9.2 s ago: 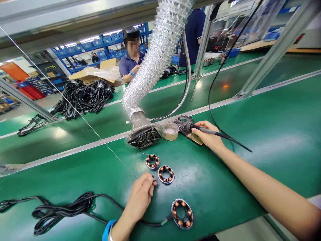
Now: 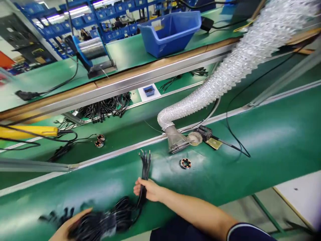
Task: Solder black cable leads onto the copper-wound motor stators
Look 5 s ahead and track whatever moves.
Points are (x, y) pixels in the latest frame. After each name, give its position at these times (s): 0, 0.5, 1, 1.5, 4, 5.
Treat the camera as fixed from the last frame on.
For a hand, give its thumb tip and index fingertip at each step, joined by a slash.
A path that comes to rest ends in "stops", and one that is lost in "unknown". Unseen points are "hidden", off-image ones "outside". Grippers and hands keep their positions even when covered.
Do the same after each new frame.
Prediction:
copper-wound motor stator: (186, 163) (183, 168) (164, 164) (163, 173) (89, 165) (89, 165)
bundle of black power cables: (106, 222) (104, 213) (104, 208) (104, 208) hidden (105, 209)
small blue bin of black sleeves: (171, 33) (171, 33) (171, 33) hidden hidden (206, 177)
left hand: (90, 214)/(95, 203) (143, 196)/(135, 183) (153, 177)/(149, 169) (162, 174)/(162, 171) unknown
right hand: (138, 177)/(138, 185) (181, 171)/(182, 163) (163, 169)/(165, 159) (166, 177)/(165, 169) unknown

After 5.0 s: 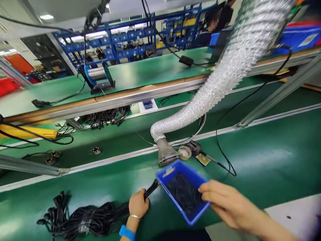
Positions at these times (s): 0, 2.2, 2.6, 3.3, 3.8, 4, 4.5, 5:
bundle of black power cables: (86, 221) outside outside (105, 229) stops
small blue bin of black sleeves: (184, 191) (176, 202) (176, 192) stops
left hand: (146, 198)/(144, 194) (148, 200)/(146, 194) (149, 200)/(148, 193) (164, 198)/(163, 197) (163, 201)/(162, 198) (164, 202)/(162, 199) stops
right hand: (210, 198)/(200, 202) (179, 192)/(178, 191) (172, 185)/(169, 181) (173, 187)/(173, 186) (172, 188)/(170, 188) (167, 197)/(166, 197) (166, 199)/(165, 201) (166, 200)/(163, 197)

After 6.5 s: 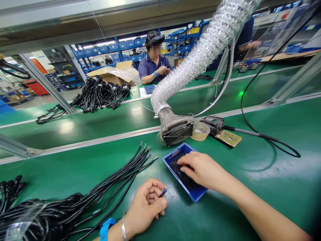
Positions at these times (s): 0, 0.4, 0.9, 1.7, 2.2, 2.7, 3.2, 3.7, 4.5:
left hand: (168, 198)/(162, 192) (164, 192)/(162, 194) (163, 194)/(163, 195) (174, 212)/(165, 205) (138, 179)/(137, 171) (160, 184)/(159, 184) (167, 197)/(161, 199) (168, 200)/(162, 200) (163, 201)/(151, 196)
right hand: (182, 169)/(177, 169) (182, 166)/(180, 170) (167, 184)/(162, 183) (174, 203)/(158, 195) (181, 170)/(175, 166) (181, 164)/(181, 169) (169, 193)/(169, 199) (170, 189)/(171, 195) (166, 181)/(163, 176)

